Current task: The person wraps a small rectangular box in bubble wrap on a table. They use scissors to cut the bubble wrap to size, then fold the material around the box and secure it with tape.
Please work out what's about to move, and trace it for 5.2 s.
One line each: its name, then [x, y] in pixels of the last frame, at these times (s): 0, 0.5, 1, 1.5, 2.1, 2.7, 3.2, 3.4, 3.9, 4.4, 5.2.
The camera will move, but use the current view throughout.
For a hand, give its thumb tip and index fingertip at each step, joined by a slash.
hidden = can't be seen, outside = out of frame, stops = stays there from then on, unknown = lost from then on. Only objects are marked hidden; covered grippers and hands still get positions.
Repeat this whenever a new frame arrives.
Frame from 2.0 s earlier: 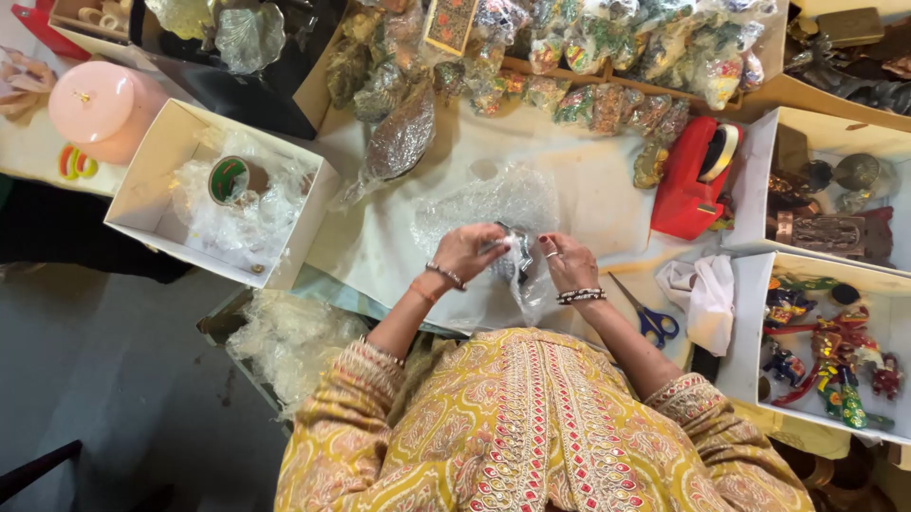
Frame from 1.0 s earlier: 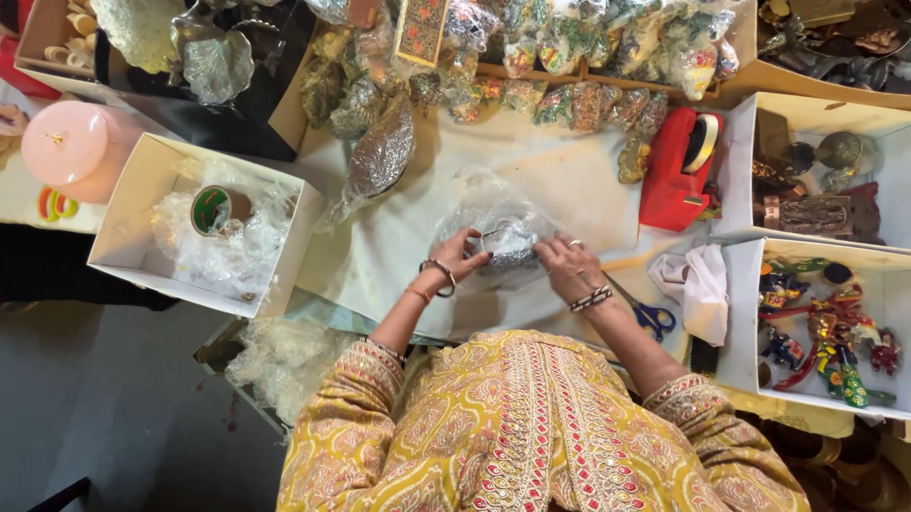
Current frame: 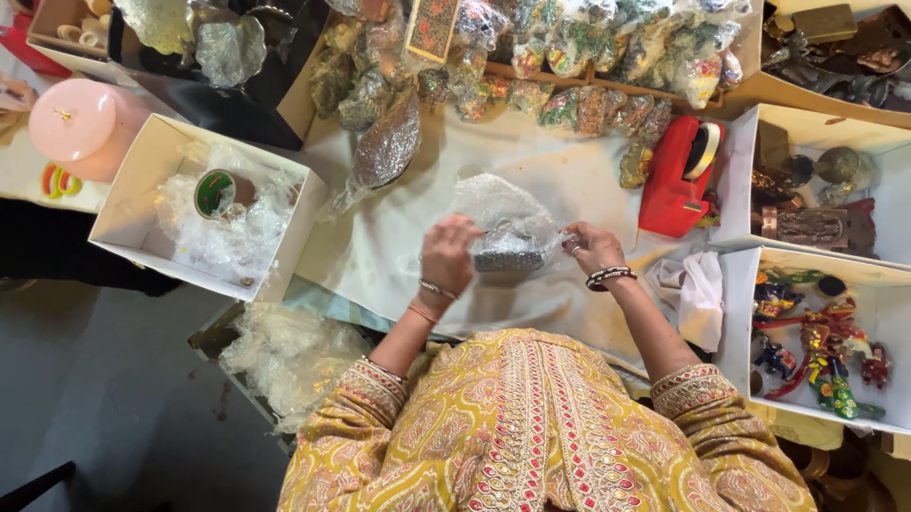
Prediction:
clear bubble wrap sheet: [504, 228] [497, 236] [509, 228] [521, 226] [510, 250] [510, 252] [532, 247] [539, 244] [537, 243] [524, 240] [501, 239]
left hand: [459, 246]/[478, 232] [503, 266]/[500, 246] [481, 222]/[480, 198] [508, 202]/[497, 190] [510, 288]/[524, 274] [428, 293]/[427, 256] [507, 248]/[507, 243] [514, 245]/[512, 242] [506, 249]/[501, 240] [515, 265]/[499, 258] [497, 259]/[494, 255]
right hand: [569, 244]/[564, 232] [591, 239]/[588, 224] [525, 262]/[510, 245] [523, 263]/[504, 251] [536, 275]/[520, 245] [539, 271]/[517, 258] [540, 271]/[518, 256] [535, 271]/[517, 256] [603, 242]/[615, 242] [561, 231]/[556, 220] [505, 264]/[506, 259]

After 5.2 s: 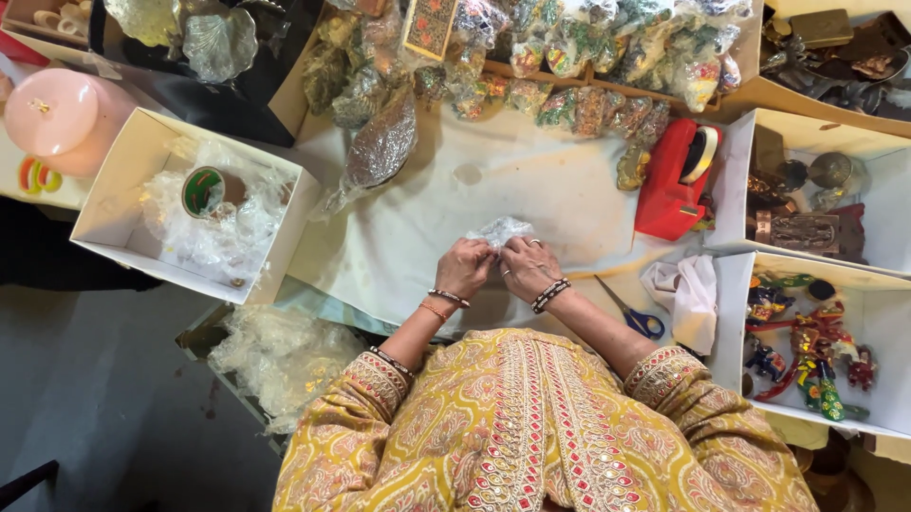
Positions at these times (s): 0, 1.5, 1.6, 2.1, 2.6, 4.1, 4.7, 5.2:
small patterned rectangular box: [500, 243] [499, 245] [499, 245] [508, 244] [513, 245] [475, 245] [459, 248] [469, 216]
clear bubble wrap sheet: [501, 238] [499, 241] [499, 241] [508, 241] [515, 241] [475, 242] [458, 244] [470, 213]
left hand: [496, 258]/[493, 253] [490, 251]/[471, 227] [490, 253]/[477, 236] [497, 235]/[491, 209] [514, 235]/[499, 195] [485, 269]/[461, 234] [440, 257]/[448, 249] [472, 243]/[458, 214]
right hand: [504, 263]/[505, 258] [502, 250]/[515, 209] [504, 250]/[519, 211] [505, 251]/[528, 240] [518, 244]/[541, 250] [486, 257]/[487, 252] [543, 269]/[538, 269] [528, 267]/[525, 268]

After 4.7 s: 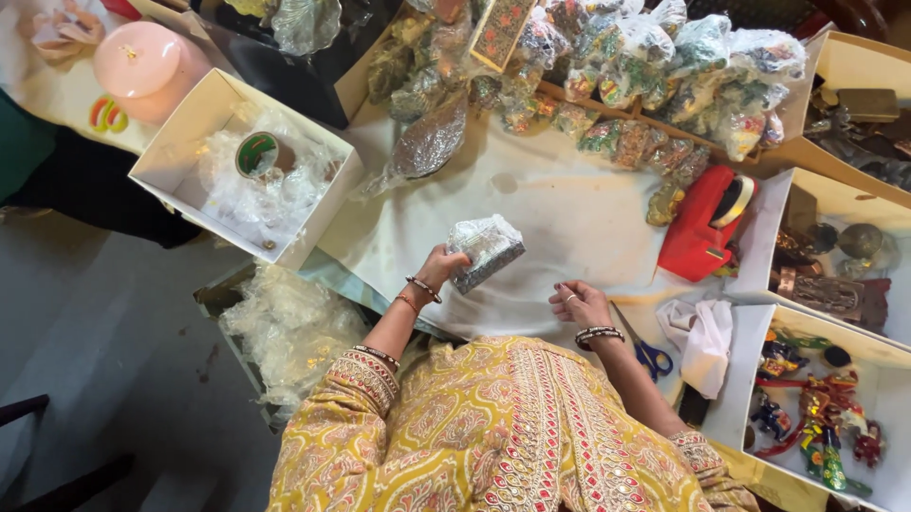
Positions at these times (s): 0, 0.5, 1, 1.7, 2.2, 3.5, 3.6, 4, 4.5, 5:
small patterned rectangular box: [484, 253] [501, 223] [525, 237] stops
clear bubble wrap sheet: [484, 249] [502, 220] [527, 235] [527, 231] [527, 227] [527, 239] stops
strip of clear tape: hidden hidden hidden hidden hidden [712, 228] [706, 238] [692, 255] [640, 251] [527, 233]
left hand: [465, 258]/[473, 253] [500, 250]/[490, 219] [528, 266]/[519, 236] [519, 237]/[525, 224] [524, 249]/[528, 235] [516, 247]/[523, 233] [517, 247]/[523, 233] [518, 246]/[523, 234] [519, 245]/[526, 236] [519, 248]/[522, 243]
right hand: [563, 286]/[557, 286] [547, 282]/[544, 284] [546, 266]/[532, 267] [535, 267]/[527, 241] [538, 265]/[531, 239] [712, 235]/[716, 240] [704, 246]/[706, 251] [687, 263]/[689, 270] [641, 255]/[639, 250] [524, 234]/[530, 242]

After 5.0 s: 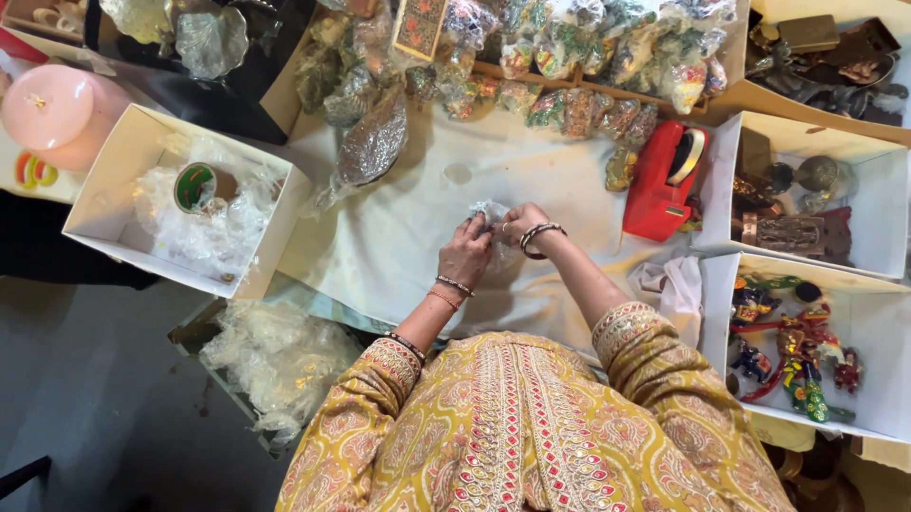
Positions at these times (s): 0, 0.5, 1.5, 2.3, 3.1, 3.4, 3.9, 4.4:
left hand: [486, 243]/[489, 237] [485, 240]/[489, 230] [487, 237]/[487, 227] [484, 241]/[491, 220] [503, 260]/[498, 215] [501, 257]/[499, 233] [498, 251]/[497, 240] [495, 251]/[497, 241]
right hand: [492, 227]/[500, 233] [498, 235]/[509, 236] [505, 234]/[516, 226] [543, 252]/[545, 252] [549, 253]/[550, 254] [549, 251]/[550, 253] [693, 206]/[697, 209] [690, 194]/[690, 205]

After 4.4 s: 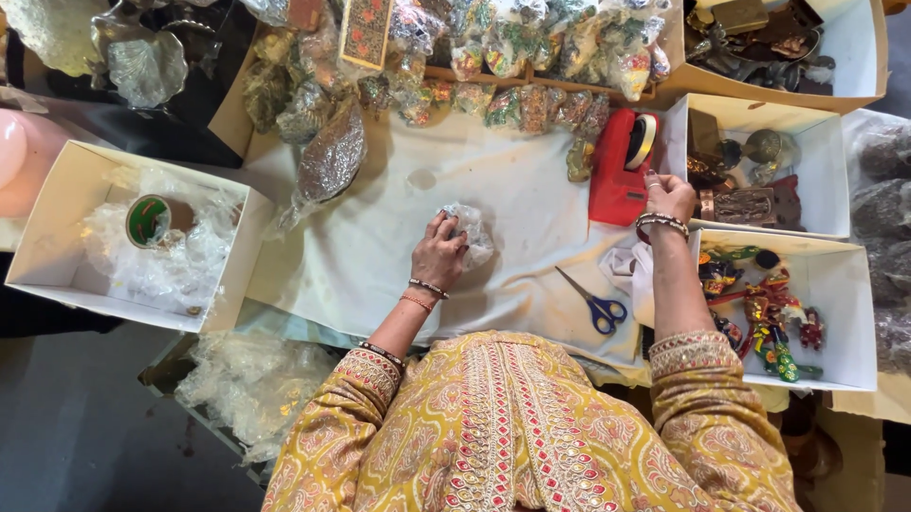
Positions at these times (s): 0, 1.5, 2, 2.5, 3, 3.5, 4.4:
small patterned rectangular box: [465, 236] [457, 231] [461, 227] [458, 227] [457, 231] [456, 233] [411, 221]
clear bubble wrap sheet: [467, 235] [457, 228] [460, 224] [458, 224] [457, 230] [456, 231] [410, 220]
strip of clear tape: [651, 166] [467, 235] [473, 235] [473, 234] hidden hidden hidden
left hand: [464, 249]/[465, 239] [456, 246]/[457, 229] [460, 251]/[456, 240] [459, 251]/[456, 242] [456, 250]/[453, 246] [454, 244]/[456, 230] [403, 235]/[405, 227]
right hand: [648, 172]/[650, 182] [463, 245]/[473, 244] [469, 246]/[483, 240] [472, 247]/[485, 240] [477, 249]/[498, 246] [501, 246]/[500, 242] [515, 249]/[515, 252]

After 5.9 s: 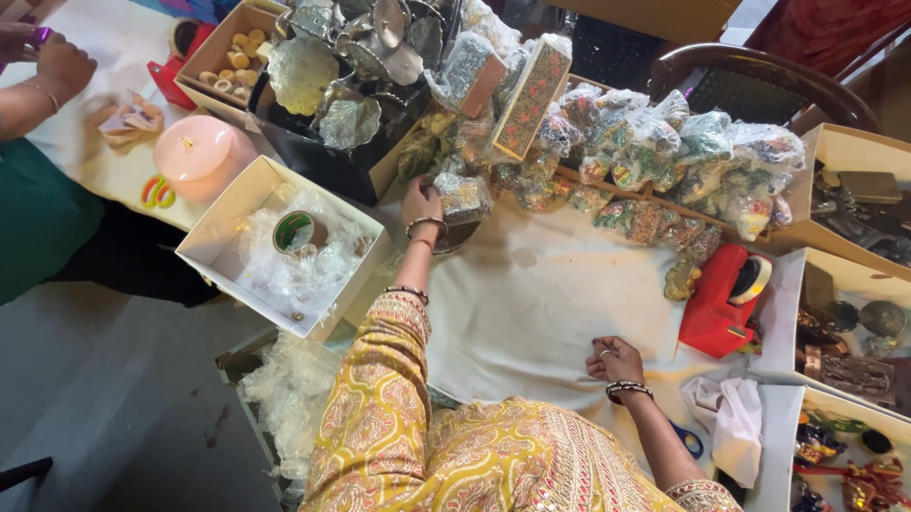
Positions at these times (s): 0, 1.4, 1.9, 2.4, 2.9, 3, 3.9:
left hand: [435, 189]/[432, 182] [529, 338]/[532, 311] [523, 332]/[524, 307] [543, 364]/[548, 332] [554, 393]/[571, 366] [537, 359]/[546, 326] [525, 347]/[531, 318]
right hand: [595, 340]/[592, 342] [583, 368]/[580, 367] [581, 365]/[577, 364] [609, 377]/[601, 367] [618, 368]/[614, 369] [618, 369]/[615, 370] [608, 374]/[604, 374]

